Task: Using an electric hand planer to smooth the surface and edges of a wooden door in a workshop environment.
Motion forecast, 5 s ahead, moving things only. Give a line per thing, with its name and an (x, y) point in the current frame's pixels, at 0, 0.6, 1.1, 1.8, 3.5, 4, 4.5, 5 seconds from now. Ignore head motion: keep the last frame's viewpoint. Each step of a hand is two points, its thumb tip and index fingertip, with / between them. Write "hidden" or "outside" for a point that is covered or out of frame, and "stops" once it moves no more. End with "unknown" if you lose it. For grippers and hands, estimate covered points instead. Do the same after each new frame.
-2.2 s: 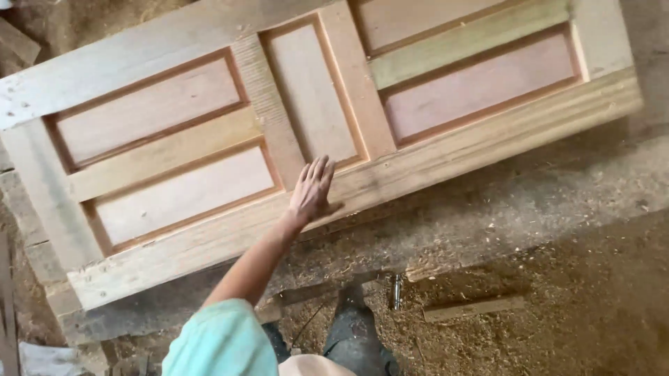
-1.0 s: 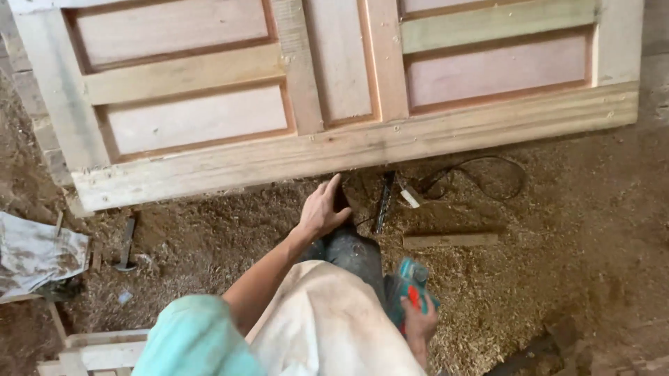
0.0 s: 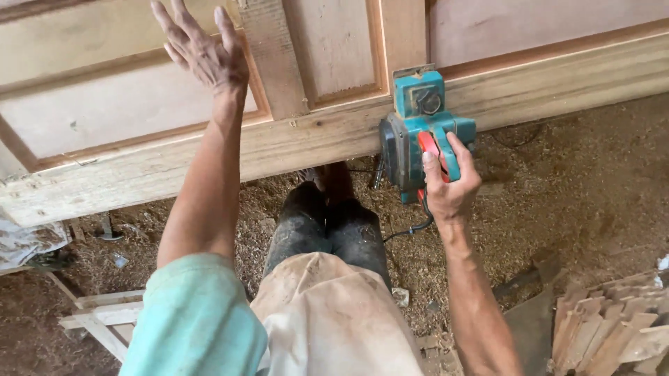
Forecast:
teal and red electric hand planer: (424, 138) (430, 22) outside outside hidden (438, 87) outside outside
left hand: (218, 10)/outside outside outside outside outside outside outside outside
right hand: (429, 156)/(452, 135) (437, 32)/(458, 17) outside outside unknown

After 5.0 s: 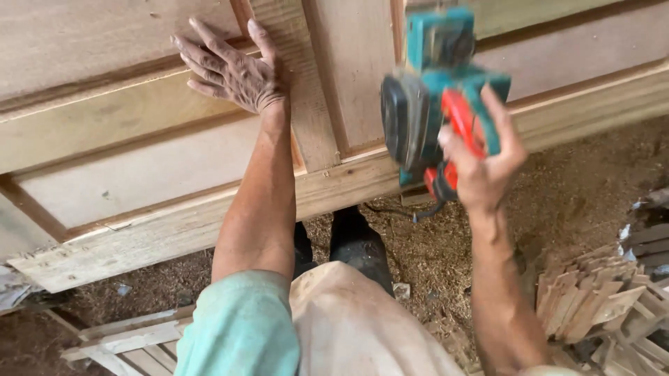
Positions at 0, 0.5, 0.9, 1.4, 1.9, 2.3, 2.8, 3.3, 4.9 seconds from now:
teal and red electric hand planer: (443, 104) (456, 204) (467, 117) (446, 132) (465, 5) (467, 156) outside (407, 128) hidden
left hand: (251, 20)/(192, 19) (244, 22)/(187, 17) (248, 22)/(189, 13) (245, 26)/(191, 17) (258, 27)/(200, 19) (257, 33)/(202, 18) (257, 25)/(201, 9) (250, 38)/(190, 23) (123, 85)/(67, 82)
right hand: (450, 129)/(488, 88) (462, 227)/(477, 209) (469, 146)/(489, 120) (449, 159)/(467, 137) outside (459, 182)/(480, 163) outside (407, 152)/(445, 113) unknown

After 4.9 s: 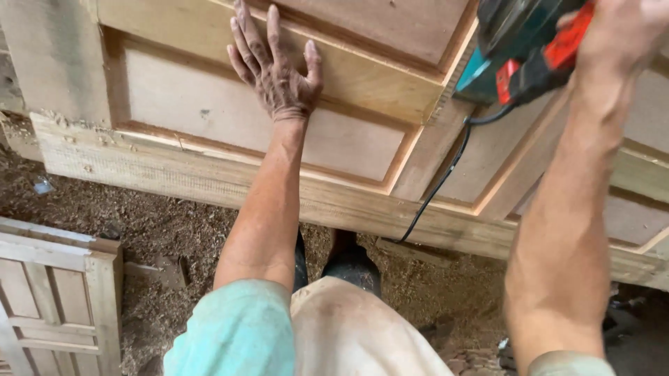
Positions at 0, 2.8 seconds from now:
left hand: (311, 38)/(270, 3) (312, 48)/(280, 28)

